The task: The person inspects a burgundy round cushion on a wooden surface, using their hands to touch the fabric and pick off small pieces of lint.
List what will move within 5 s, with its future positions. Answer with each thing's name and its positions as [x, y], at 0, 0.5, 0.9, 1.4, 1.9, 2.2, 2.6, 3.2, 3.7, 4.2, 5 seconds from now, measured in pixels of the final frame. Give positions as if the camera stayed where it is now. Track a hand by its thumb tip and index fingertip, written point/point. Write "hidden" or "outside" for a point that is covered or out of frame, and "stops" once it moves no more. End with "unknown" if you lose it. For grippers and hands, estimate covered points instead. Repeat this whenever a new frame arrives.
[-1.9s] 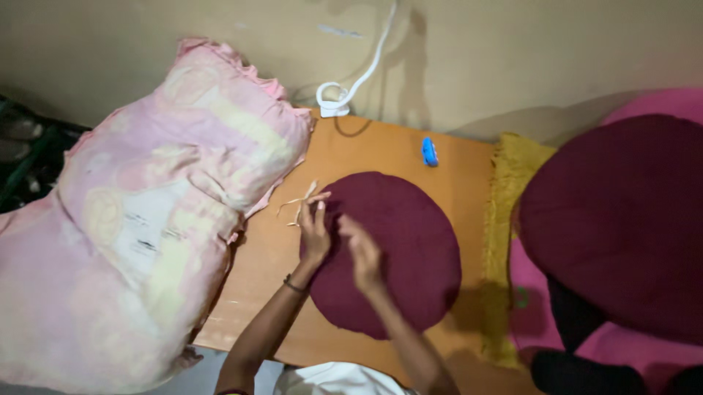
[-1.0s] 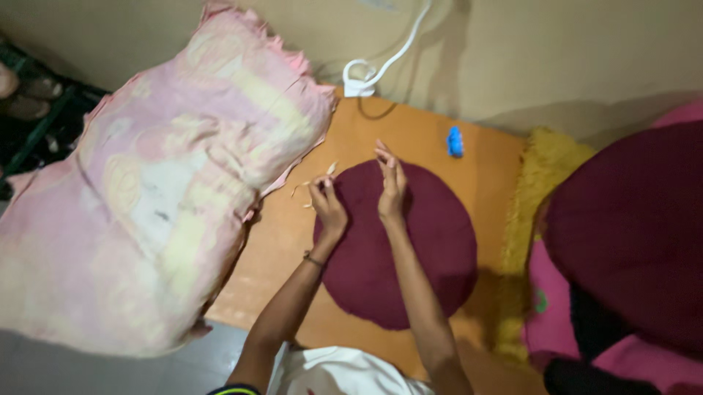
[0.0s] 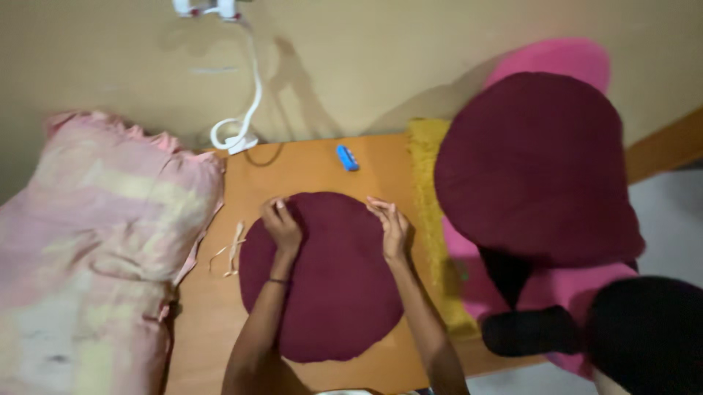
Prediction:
left hand: [280, 201]/[282, 200] [360, 204]/[360, 202] [357, 211]/[362, 207] [344, 228]/[348, 223] [329, 233]/[335, 230] [326, 241]/[330, 239] [302, 234]/[306, 228] [307, 236]/[310, 233] [325, 237]/[328, 234] [319, 233]/[321, 231] [294, 233]/[296, 230]
right hand: [395, 206]/[376, 205] [399, 222]/[382, 221] [395, 233]/[377, 232] [394, 235]/[378, 235] [388, 247]/[369, 248] [381, 239]/[366, 244] [367, 239]/[359, 237] [378, 234]/[366, 232] [370, 241]/[354, 240] [362, 241]/[351, 243] [385, 234]/[368, 231]

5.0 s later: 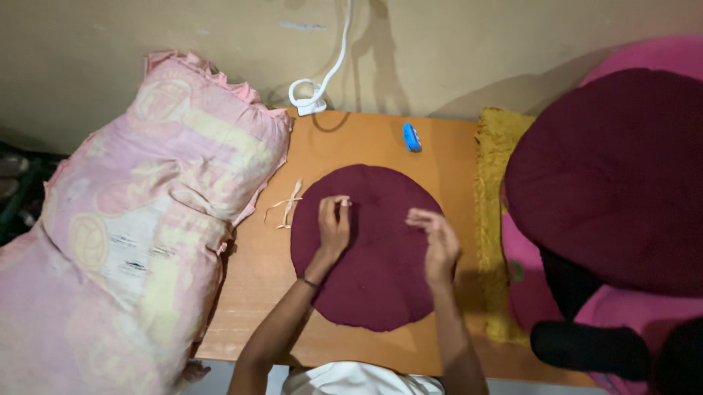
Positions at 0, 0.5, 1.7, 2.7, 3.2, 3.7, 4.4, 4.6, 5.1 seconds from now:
left hand: [342, 203]/[345, 201] [404, 222]/[403, 204] [399, 164]/[402, 160] [284, 206]/[294, 204] [317, 205]/[325, 205] [329, 207]/[336, 205] [360, 225]/[362, 224] [362, 220]/[363, 219] [381, 223]/[382, 219]
right hand: [437, 222]/[420, 216] [458, 229]/[446, 210] [425, 195]/[420, 189] [323, 226]/[314, 218] [376, 233]/[360, 226] [408, 233]/[394, 228] [400, 229]/[386, 226] [404, 228]/[389, 225] [421, 233]/[405, 223]

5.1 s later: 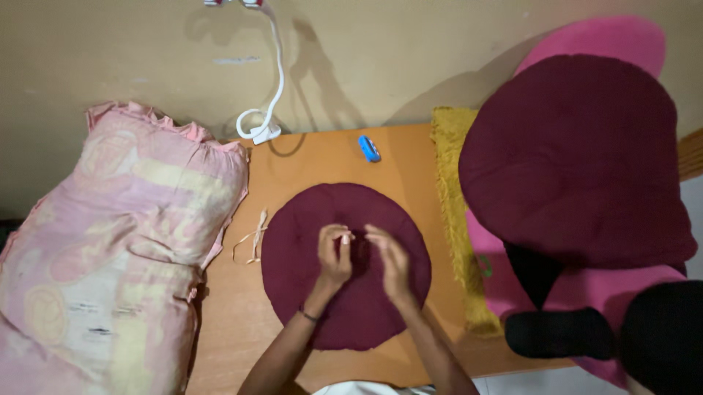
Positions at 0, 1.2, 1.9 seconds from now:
left hand: [345, 236]/[347, 232] [364, 237]/[366, 223] [381, 181]/[381, 165]
right hand: [385, 240]/[370, 233] [395, 237]/[385, 229] [414, 207]/[404, 197]

